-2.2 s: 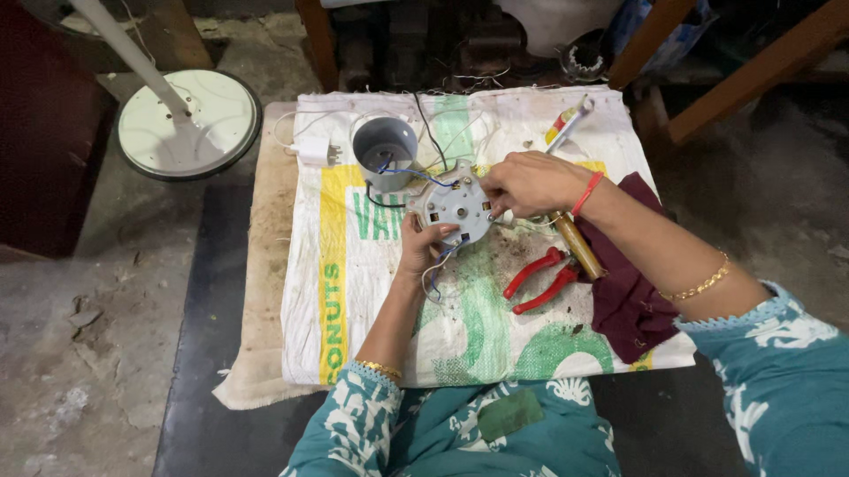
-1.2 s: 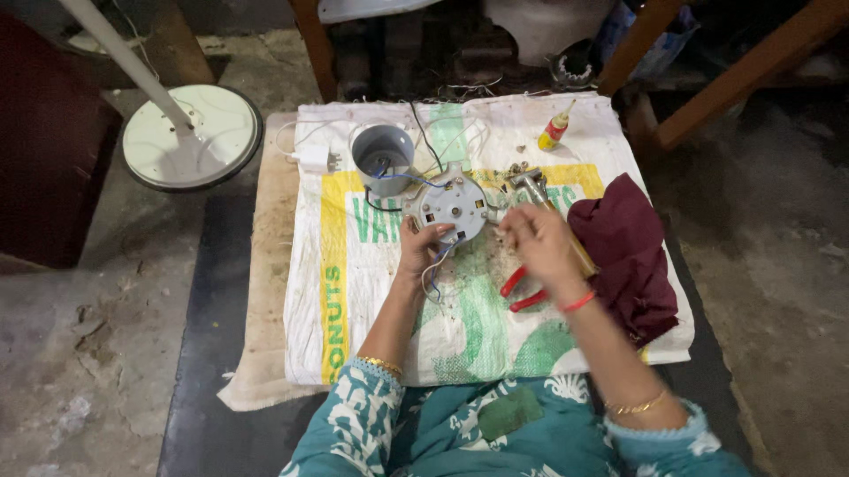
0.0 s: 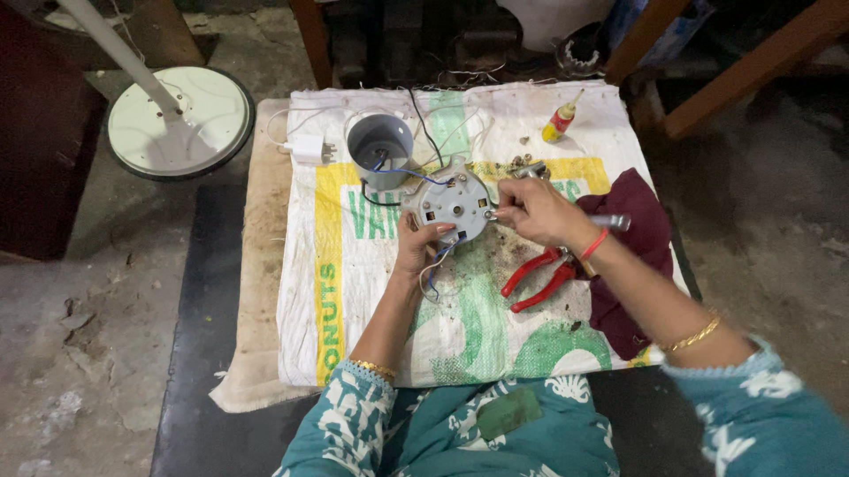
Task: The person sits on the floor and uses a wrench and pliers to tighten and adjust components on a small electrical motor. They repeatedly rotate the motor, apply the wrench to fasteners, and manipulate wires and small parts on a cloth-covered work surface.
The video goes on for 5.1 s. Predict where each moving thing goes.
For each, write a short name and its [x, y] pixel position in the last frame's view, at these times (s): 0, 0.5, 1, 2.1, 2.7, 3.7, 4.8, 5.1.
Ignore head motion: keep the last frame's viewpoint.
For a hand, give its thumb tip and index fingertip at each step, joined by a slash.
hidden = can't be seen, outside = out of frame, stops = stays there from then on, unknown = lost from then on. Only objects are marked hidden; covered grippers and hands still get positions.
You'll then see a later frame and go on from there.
round grey electric motor with wires: [454, 209] [449, 202] [454, 203] [461, 213] [459, 208] [452, 208] [466, 203] [469, 199]
silver ring wrench: [557, 219] [486, 274] [559, 199] [543, 161] [529, 254] [520, 272] [528, 181] [553, 198]
left hand: [446, 229]/[436, 197] [439, 220]/[433, 199] [442, 220]/[435, 195] [454, 232]/[442, 200] [445, 226]/[437, 201] [444, 239]/[437, 202] [473, 232]/[443, 159] [474, 224]/[449, 167]
right hand: [500, 214]/[512, 213] [485, 213]/[486, 222] [508, 207]/[512, 205] [505, 212]/[508, 204] [499, 221]/[512, 232] [467, 233]/[482, 204] [494, 217]/[461, 186] [533, 197]/[537, 167]

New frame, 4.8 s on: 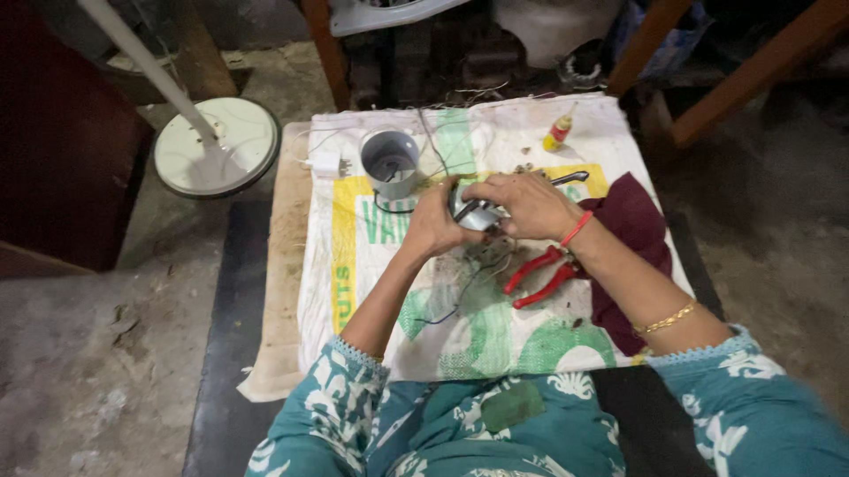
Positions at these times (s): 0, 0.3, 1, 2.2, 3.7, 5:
silver ring wrench: [533, 189] [559, 205] [587, 207] [568, 209] [554, 161] [543, 157]
left hand: [482, 240]/[453, 172] [484, 233]/[459, 179] [492, 237]/[465, 184] [488, 242]/[470, 190] [480, 228]/[465, 183] [489, 230]/[474, 184]
right hand: [502, 225]/[470, 196] [540, 205]/[543, 176] [548, 229]/[540, 225] [541, 228]/[531, 224] [524, 209]/[522, 207] [523, 204]/[538, 206]

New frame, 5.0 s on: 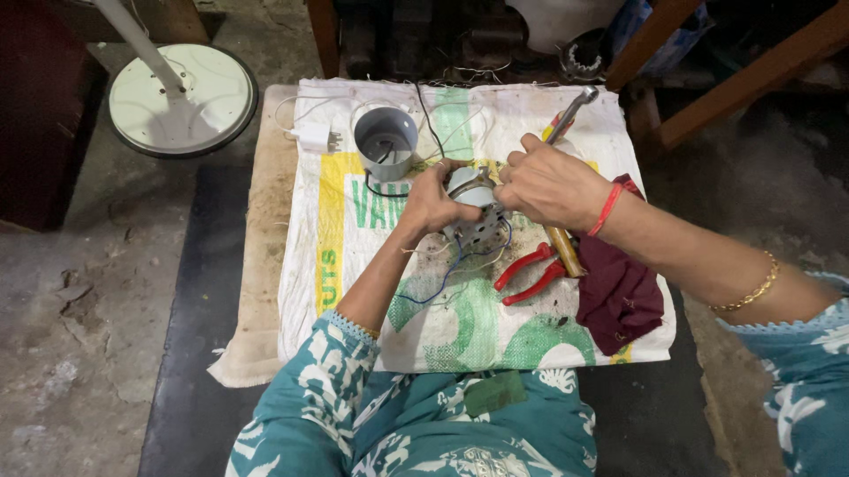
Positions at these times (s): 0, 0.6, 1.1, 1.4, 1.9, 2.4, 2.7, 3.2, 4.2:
silver ring wrench: [541, 148] [545, 151] [541, 227] [556, 180] [551, 144] [531, 145] [529, 148] [550, 181] [567, 158]
left hand: [477, 217]/[464, 168] [475, 220]/[465, 169] [464, 216]/[450, 166] [459, 213]/[444, 166] [469, 212]/[454, 167] [473, 216]/[461, 168] [474, 215]/[463, 167] [464, 218]/[449, 166] [464, 211]/[450, 167]
right hand: [516, 195]/[531, 198] [522, 203]/[525, 201] [504, 214]/[501, 215] [512, 209]/[518, 203] [511, 198]/[520, 196] [509, 201]/[519, 198] [505, 200]/[516, 195] [508, 205]/[508, 204] [523, 199]/[525, 194]

